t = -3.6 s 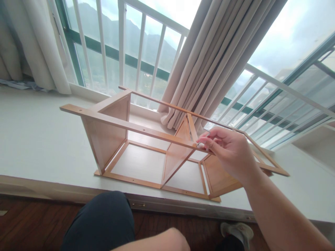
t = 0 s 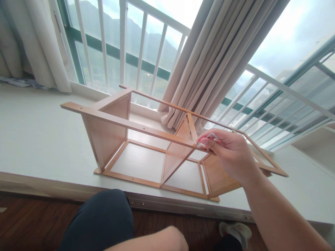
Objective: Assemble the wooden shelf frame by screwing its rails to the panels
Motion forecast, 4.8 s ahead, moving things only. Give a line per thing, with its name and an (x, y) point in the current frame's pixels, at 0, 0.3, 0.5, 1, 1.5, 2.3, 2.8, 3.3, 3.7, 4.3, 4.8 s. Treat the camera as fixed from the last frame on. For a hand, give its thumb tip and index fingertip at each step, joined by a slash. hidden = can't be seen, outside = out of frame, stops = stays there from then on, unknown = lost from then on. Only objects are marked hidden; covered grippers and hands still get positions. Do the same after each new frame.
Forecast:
right hand: (202, 139)/(199, 143) (201, 139)/(200, 142) (200, 138)/(202, 145) (199, 138)/(200, 143) (200, 138)/(199, 142) (200, 138)/(199, 141) (200, 139)/(198, 141) (199, 138)/(198, 142) (199, 139)/(199, 142) (197, 141)/(199, 144) (194, 142)/(200, 146)

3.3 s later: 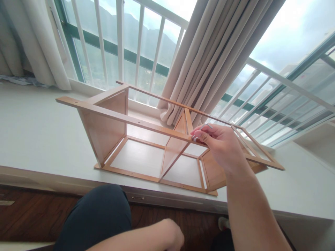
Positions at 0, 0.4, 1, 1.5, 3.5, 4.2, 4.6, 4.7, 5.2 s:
right hand: (193, 132)/(193, 136) (193, 132)/(194, 136) (192, 135)/(194, 138) (188, 135)/(195, 140) (189, 136)/(192, 138) (189, 137)/(191, 138) (189, 137)/(191, 138) (190, 136)/(191, 138) (193, 130)/(191, 137)

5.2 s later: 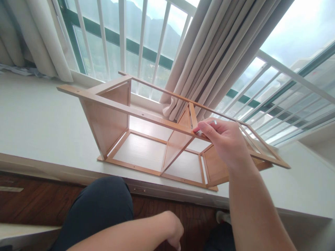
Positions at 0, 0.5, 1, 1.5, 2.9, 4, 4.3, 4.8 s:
silver L-shaped hex key: (209, 123) (205, 126) (205, 126) (204, 127) (205, 126) (202, 126) stops
right hand: (198, 123)/(195, 132) (214, 118)/(196, 132) (211, 116)/(200, 135) (210, 116)/(197, 131) (212, 118)/(203, 124) (207, 116)/(202, 122) stops

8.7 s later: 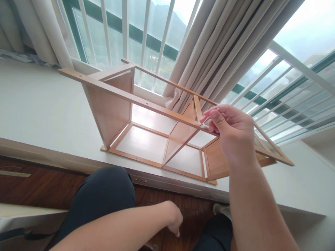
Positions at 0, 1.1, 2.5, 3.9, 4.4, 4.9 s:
right hand: (209, 109)/(206, 114) (206, 113)/(204, 118) (204, 114)/(204, 118) (202, 115)/(205, 120) stops

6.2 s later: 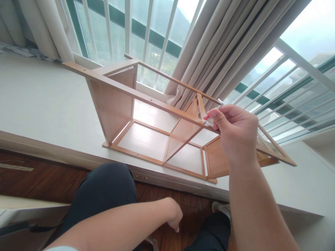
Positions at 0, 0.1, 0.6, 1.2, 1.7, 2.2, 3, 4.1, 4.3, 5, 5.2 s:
right hand: (208, 110)/(209, 117) (208, 109)/(208, 115) (212, 110)/(207, 116) (212, 111)/(207, 117) (209, 112)/(207, 117) (208, 112)/(207, 118) (207, 113)/(209, 121) (205, 114)/(208, 119) (204, 114)/(208, 118) stops

